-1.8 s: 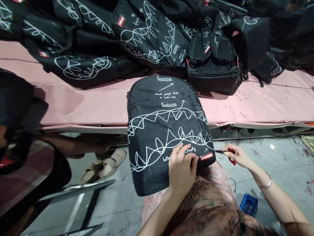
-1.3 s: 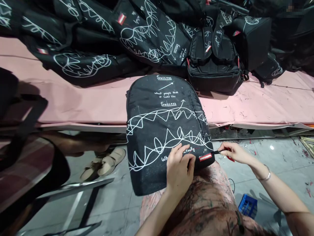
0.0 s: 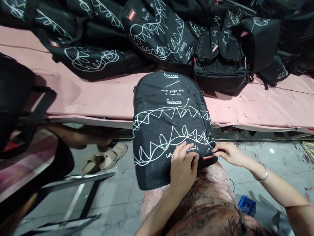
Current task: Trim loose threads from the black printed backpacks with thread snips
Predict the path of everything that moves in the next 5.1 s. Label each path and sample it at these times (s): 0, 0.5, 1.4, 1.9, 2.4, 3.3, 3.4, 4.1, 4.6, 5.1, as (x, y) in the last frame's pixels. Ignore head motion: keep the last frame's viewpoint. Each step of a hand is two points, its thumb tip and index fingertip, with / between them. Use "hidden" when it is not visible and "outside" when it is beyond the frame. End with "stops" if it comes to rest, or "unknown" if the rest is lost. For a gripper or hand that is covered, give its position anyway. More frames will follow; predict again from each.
black backpack with white scribble print: (174, 128) (172, 129) (164, 133) (164, 134) (188, 134) (189, 133) (190, 132) (189, 131) (190, 132) (189, 134)
thread snips with red ribbon: (218, 151) (213, 153) (208, 143) (213, 143) (157, 192) (182, 135) (185, 133) (187, 134) (183, 138) (183, 145)
right hand: (214, 154)/(213, 155) (213, 154)/(212, 156) (208, 144)/(203, 138) (206, 146)/(197, 141) (166, 185)/(149, 180) (173, 141)/(175, 145) (172, 141)/(167, 141) (174, 140)/(170, 142) (168, 146)/(178, 147) (171, 154)/(180, 155)

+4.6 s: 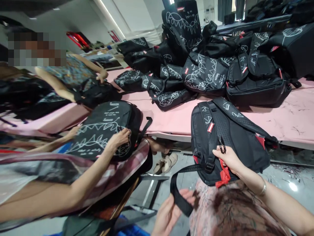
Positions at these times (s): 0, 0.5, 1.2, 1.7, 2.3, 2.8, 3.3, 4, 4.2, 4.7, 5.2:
black backpack with white scribble print: (227, 142) (227, 143) (230, 146) (235, 143) (237, 144) (236, 142) (236, 143) (231, 145) (229, 146) (227, 147) (226, 147)
thread snips with red ribbon: (222, 146) (223, 152) (244, 154) (248, 151) (249, 151) (251, 148) (248, 136) (244, 134) (243, 135) (245, 131) (241, 137)
left hand: (175, 193)/(185, 192) (160, 181)/(176, 165) (221, 151)/(222, 144) (230, 155)/(229, 147) (232, 156)/(230, 147) (234, 158)/(233, 149) (234, 161)/(233, 148) (234, 161)/(235, 147) stops
right hand: (212, 151)/(219, 154) (214, 158)/(221, 160) (242, 158)/(239, 156) (247, 153)/(248, 154) (246, 152)/(246, 153) (246, 149)/(246, 149) (249, 141)/(245, 137) (245, 141)/(241, 138) (244, 142)/(240, 139) (245, 139)/(241, 136) (242, 146)/(240, 141)

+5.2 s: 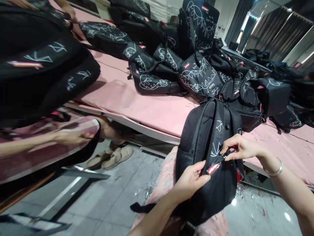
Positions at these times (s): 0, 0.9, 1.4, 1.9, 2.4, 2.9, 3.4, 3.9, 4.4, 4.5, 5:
thread snips with red ribbon: (226, 154) (223, 158) (221, 162) (225, 150) (225, 151) (225, 151) (224, 154) (223, 152) (219, 160) (218, 160) (221, 160)
left hand: (213, 178)/(217, 160) (213, 178)/(218, 160) (214, 179)/(218, 160) (205, 174)/(212, 162) (208, 175)/(214, 165) (208, 175)/(214, 166) (208, 175)/(214, 162) (207, 175)/(214, 163) (208, 175)/(215, 163) (209, 177)/(215, 163) (210, 176)/(215, 159)
right hand: (226, 163)/(223, 157) (224, 165)/(222, 160) (219, 171)/(218, 165) (228, 151)/(225, 146) (226, 154)/(223, 148) (228, 154)/(224, 149) (225, 157)/(221, 152) (228, 155)/(223, 151) (222, 161)/(217, 156) (222, 162)/(216, 158) (225, 163)/(222, 158)

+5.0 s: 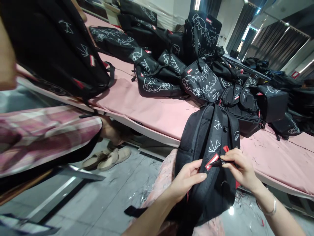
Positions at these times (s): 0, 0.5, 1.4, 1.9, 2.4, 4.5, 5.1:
black backpack with white scribble print: (207, 165) (208, 164) (211, 164) (207, 161) (214, 164) (194, 152) (188, 151)
thread snips with red ribbon: (220, 162) (223, 173) (249, 163) (256, 170) (263, 154) hidden (225, 193)
left hand: (209, 177)/(215, 161) (216, 177)/(219, 162) (196, 161)/(191, 151) (186, 161)/(177, 142) (178, 110)/(174, 95) (181, 224)/(185, 201) (190, 213)/(188, 212)
right hand: (224, 166)/(221, 160) (230, 181)/(226, 171) (245, 162)/(245, 158) (250, 171)/(245, 169) (256, 157)/(245, 156) unknown

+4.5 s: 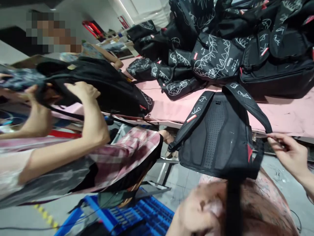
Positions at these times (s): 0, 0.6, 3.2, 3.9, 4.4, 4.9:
black backpack with white scribble print: (217, 134) (217, 133) (228, 131) (224, 120) (224, 118) (223, 121)
thread snips with red ribbon: hidden (267, 165) (287, 134) (264, 103) (262, 88) (262, 81)
left hand: (216, 193)/(219, 175) (233, 181)/(231, 181) (216, 130)/(221, 127) (194, 78)/(196, 79) (191, 84)/(198, 86) (190, 87)/(197, 89)

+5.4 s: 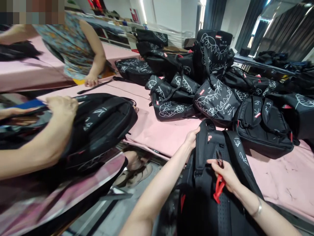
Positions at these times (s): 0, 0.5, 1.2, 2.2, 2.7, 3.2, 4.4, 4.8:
black backpack with white scribble print: (218, 187) (218, 192) (218, 196) (220, 197) (220, 199) (218, 199) (219, 195) (217, 188)
thread snips with red ribbon: (219, 159) (214, 171) (220, 178) (230, 184) (217, 195) (223, 183) (219, 187) (275, 197)
left hand: (200, 127)/(207, 131) (202, 157)/(200, 160) (205, 169)/(203, 175) (203, 180)/(203, 185) (204, 180)/(203, 185) (201, 178)/(200, 185) (202, 179)/(200, 185) unknown
right hand: (212, 164)/(210, 163) (201, 179)/(207, 180) (211, 181)/(215, 187) (218, 182)/(217, 183) (217, 192)/(213, 194) (222, 190)/(221, 184) (221, 190)/(219, 189) (266, 199)/(270, 187)

